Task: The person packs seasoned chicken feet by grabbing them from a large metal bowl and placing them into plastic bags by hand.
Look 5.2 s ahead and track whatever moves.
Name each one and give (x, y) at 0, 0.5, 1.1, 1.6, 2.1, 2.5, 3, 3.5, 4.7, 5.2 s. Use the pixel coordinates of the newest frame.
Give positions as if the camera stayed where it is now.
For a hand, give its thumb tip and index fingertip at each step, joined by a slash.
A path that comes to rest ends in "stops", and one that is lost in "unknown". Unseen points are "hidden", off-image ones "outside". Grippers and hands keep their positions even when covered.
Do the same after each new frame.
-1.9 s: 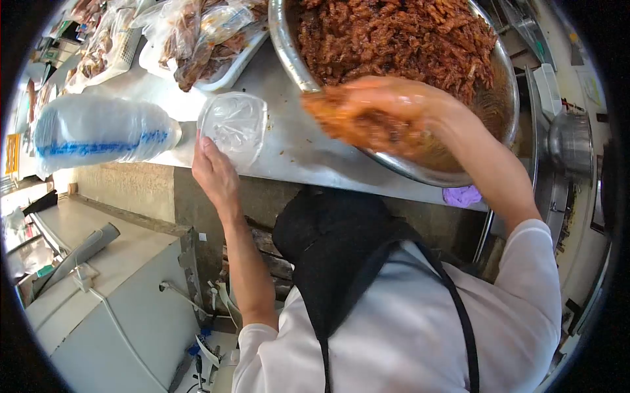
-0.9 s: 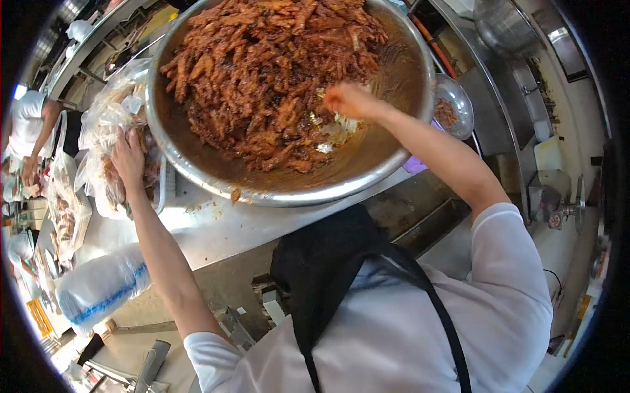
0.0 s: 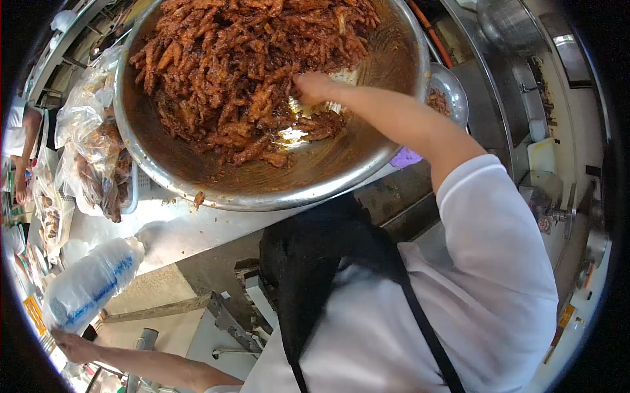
clear plastic bag: hidden (79, 343) (178, 227) (169, 251) (180, 226) (170, 237) (163, 250) (169, 236) (183, 259) (189, 255)
right hand: (305, 97)/(306, 88) (309, 88)/(304, 86) (342, 122)/(348, 108) (271, 119)/(270, 120) (321, 102)/(327, 76) (289, 100)/(294, 96) (270, 125)/(278, 114) (303, 120)/(295, 109) (344, 132)/(340, 118) (312, 119)/(303, 114)

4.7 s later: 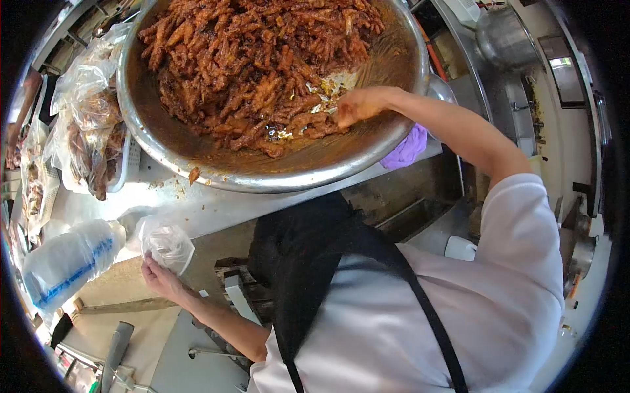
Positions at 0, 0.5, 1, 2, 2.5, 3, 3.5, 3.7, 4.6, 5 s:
clear plastic bag: (166, 246) (173, 240) (171, 233) (107, 225) (147, 217) (144, 240) (147, 251) (140, 241) (110, 282) (115, 278)
handful of seasoned chicken feet: (323, 126) (321, 124) (321, 144) (131, 214) (170, 180) (149, 207) (158, 238) (149, 240) (114, 285) (121, 279)
single seasoned chicken foot: hidden hidden hidden hidden hidden (119, 205) (119, 205) (119, 205) (122, 197) (132, 200)
left hand: (148, 258)/(151, 252) (151, 250)/(155, 244) (149, 252)/(148, 244) (103, 210)/(111, 197) (118, 199)/(128, 194) (118, 215)/(127, 206) (123, 229)/(127, 220) (125, 235)/(130, 228) (91, 284)/(96, 271) (98, 286)/(104, 275)
right hand: (342, 128)/(339, 115) (311, 113)/(302, 109) (300, 150)/(309, 136) (113, 203)/(113, 210) (173, 178)/(170, 170) (148, 197)/(135, 195) (149, 227)/(142, 227) (132, 219)/(128, 220) (127, 204)/(122, 187) (138, 205)/(134, 193)

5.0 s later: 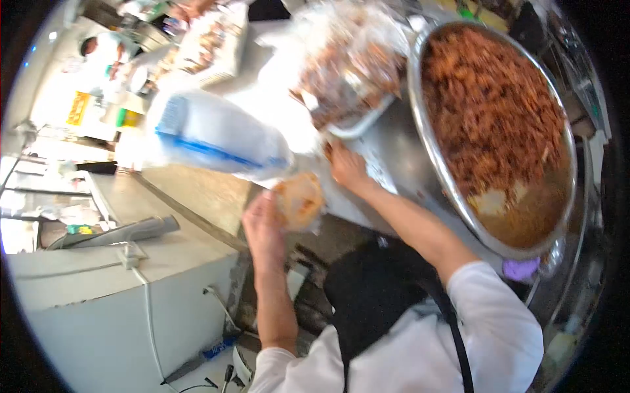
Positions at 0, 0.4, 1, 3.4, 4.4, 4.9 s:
clear plastic bag: (298, 202) (307, 198) (334, 158) hidden hidden hidden
clear plastic bag: hidden hidden hidden hidden (400, 192) (372, 180)
handful of seasoned chicken feet: (306, 209) (309, 204) (344, 188) hidden hidden hidden
single seasoned chicken foot: (330, 151) (351, 160) (359, 167) hidden hidden hidden
handful of seasoned chicken feet: hidden hidden hidden hidden (499, 217) (489, 200)
left hand: (271, 193)/(281, 188) (279, 182)/(293, 177) (278, 110)/(285, 107) unknown
right hand: (333, 160)/(338, 148) (344, 173)/(350, 158) (379, 170)/(368, 160) unknown

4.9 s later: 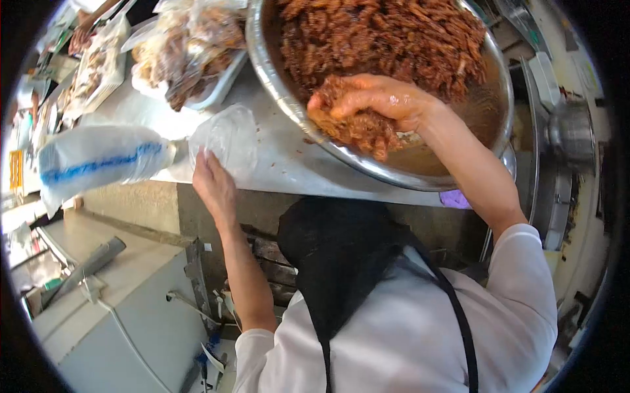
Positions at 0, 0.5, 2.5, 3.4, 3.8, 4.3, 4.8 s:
clear plastic bag: (226, 142) (201, 136) hidden hidden hidden hidden hidden
clear plastic bag: hidden hidden hidden (253, 148) (248, 150) (229, 134) (190, 88)
handful of seasoned chicken feet: (354, 123) (213, 168) hidden hidden hidden hidden hidden
handful of seasoned chicken feet: hidden hidden hidden hidden (425, 124) (286, 144) (189, 133)
left hand: (210, 154)/(206, 148) (162, 121)/(166, 111) unknown
right hand: (333, 118)/(318, 114) (208, 107)/(210, 111) unknown

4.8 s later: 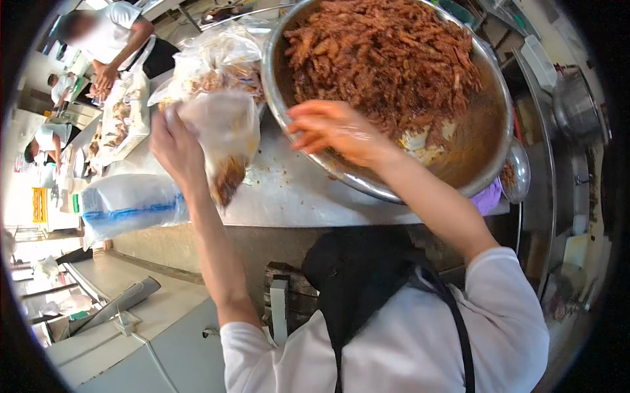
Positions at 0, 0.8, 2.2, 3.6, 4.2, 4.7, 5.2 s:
clear plastic bag: (224, 142) (199, 91) (199, 91) (199, 91) (199, 91) (199, 91) hidden
clear plastic bag: hidden hidden (152, 282) (278, 209) (269, 194) (238, 185) (219, 72)
handful of seasoned chicken feet: hidden hidden hidden (401, 175) (318, 171) (253, 212) hidden
left hand: (175, 113)/(180, 107) (161, 122)/(154, 112) (68, 290)/(70, 277) (258, 208)/(255, 202) (240, 200)/(234, 192) (184, 165)/(187, 157) (212, 74)/(203, 70)
right hand: (301, 118)/(292, 118) (427, 146)/(419, 142) (437, 132)/(432, 116) (396, 177)/(388, 166) (294, 152)/(298, 172) (255, 144)/(249, 153) (431, 117)/(430, 112)

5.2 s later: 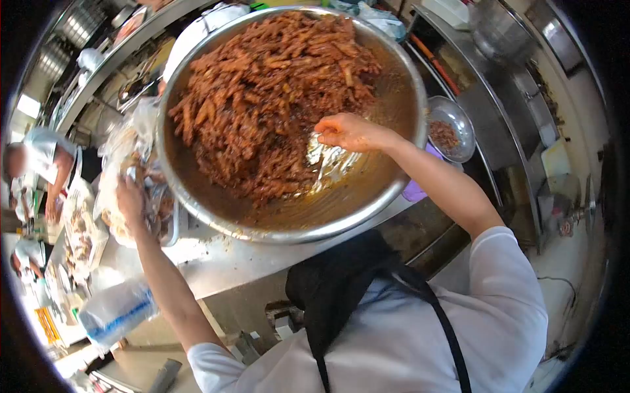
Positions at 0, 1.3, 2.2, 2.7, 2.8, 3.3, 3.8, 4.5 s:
left hand: (127, 178)/(120, 175) (204, 260)/(201, 253) (222, 246)/(238, 224) (225, 251)/(241, 229) (224, 252)/(240, 229) (152, 318)/(157, 309) (93, 338)/(89, 337) (109, 387)/(98, 377)
right hand: (320, 139)/(320, 130) (285, 145)/(288, 141) (262, 113)/(242, 118) (256, 57)/(253, 63) (273, 87)/(276, 91) (346, 153)/(344, 148) (347, 142)/(345, 138) (339, 179)/(327, 172)

